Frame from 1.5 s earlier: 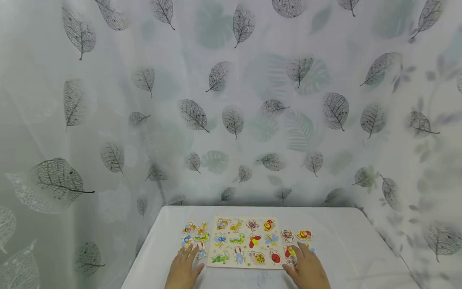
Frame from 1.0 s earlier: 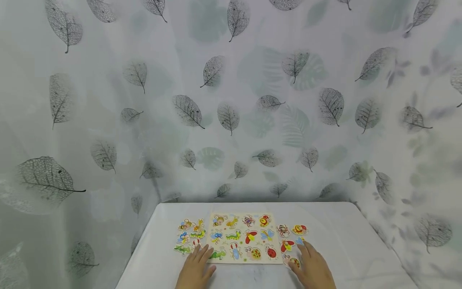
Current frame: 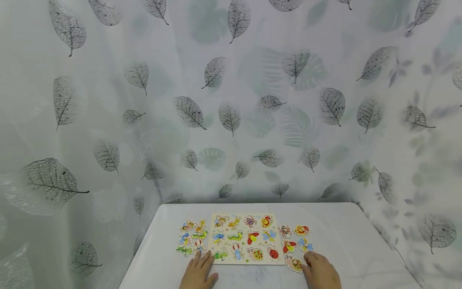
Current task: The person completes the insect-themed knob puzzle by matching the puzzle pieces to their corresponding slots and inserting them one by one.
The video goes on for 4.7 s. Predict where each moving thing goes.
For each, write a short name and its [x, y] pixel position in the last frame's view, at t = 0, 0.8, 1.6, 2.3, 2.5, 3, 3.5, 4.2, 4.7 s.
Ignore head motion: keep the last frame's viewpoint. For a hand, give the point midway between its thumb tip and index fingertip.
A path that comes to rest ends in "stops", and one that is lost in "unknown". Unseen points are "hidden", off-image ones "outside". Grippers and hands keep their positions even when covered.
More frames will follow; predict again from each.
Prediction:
red ladybug puzzle piece: [307, 260] [308, 261] [307, 260] [290, 248] [285, 246] [273, 251] stops
right hand: [305, 265] [311, 263] [310, 262] [292, 248] [286, 248] [276, 251] stops

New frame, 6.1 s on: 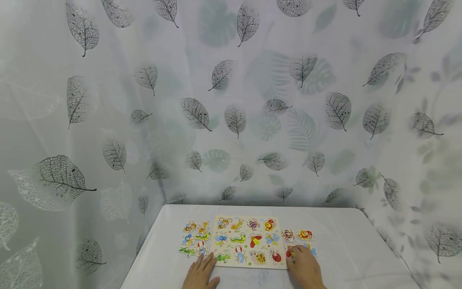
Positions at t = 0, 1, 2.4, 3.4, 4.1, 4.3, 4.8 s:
yellow spotted beetle puzzle piece: hidden hidden [292, 262] [293, 264] [283, 254] [277, 254] [265, 254]
right hand: [290, 257] [291, 258] [293, 263] [297, 267] [287, 258] [282, 255] [268, 254]

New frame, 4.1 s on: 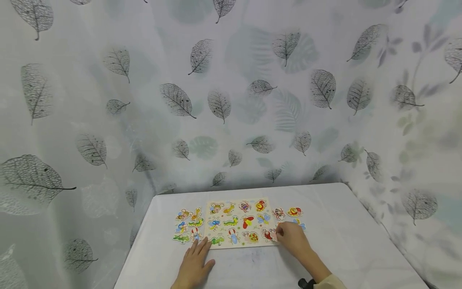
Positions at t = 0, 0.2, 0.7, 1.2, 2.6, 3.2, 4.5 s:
yellow spotted beetle puzzle piece: [276, 234] [270, 233] [258, 235] [251, 236] stops
right hand: [279, 236] [274, 234] [261, 235] [253, 236] stops

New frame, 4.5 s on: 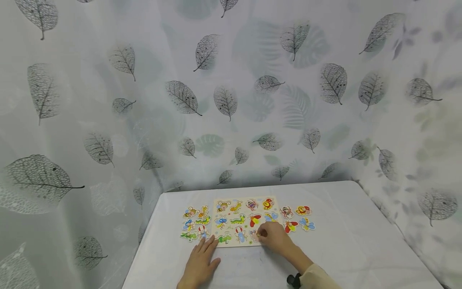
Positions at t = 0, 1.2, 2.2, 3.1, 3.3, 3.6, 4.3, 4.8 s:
blue dragonfly puzzle piece: [307, 224] [305, 221] [304, 221] [297, 216] [291, 215] [278, 215] [271, 216] [270, 217]
right hand: [260, 237] [309, 223] [311, 226] [302, 219] [296, 219] [284, 218] [277, 218] [275, 218]

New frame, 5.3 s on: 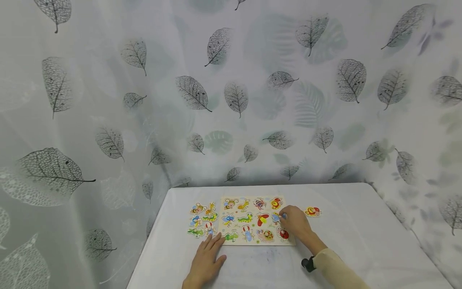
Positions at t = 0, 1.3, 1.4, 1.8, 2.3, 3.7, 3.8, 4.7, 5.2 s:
red and yellow bee puzzle piece: [313, 211] [313, 211] [313, 211] [313, 211] [313, 211] [311, 213] [311, 213] [309, 211] [297, 206]
right hand: [282, 218] [282, 219] [282, 219] [282, 219] [284, 215] [317, 214] [317, 214] [316, 211] [303, 207]

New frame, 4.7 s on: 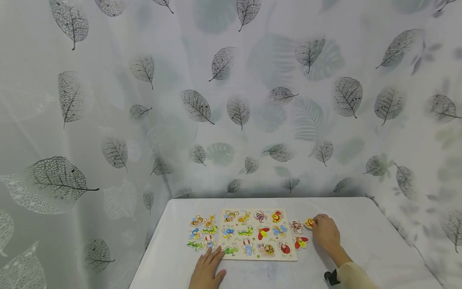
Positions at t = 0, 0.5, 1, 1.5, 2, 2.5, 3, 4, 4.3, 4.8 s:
red and yellow bee puzzle piece: [310, 223] [298, 218] [288, 216] [278, 216] stops
right hand: [317, 223] [304, 219] [293, 217] [284, 215] [279, 216] [278, 217] [278, 216] [278, 215] [279, 218] [289, 215]

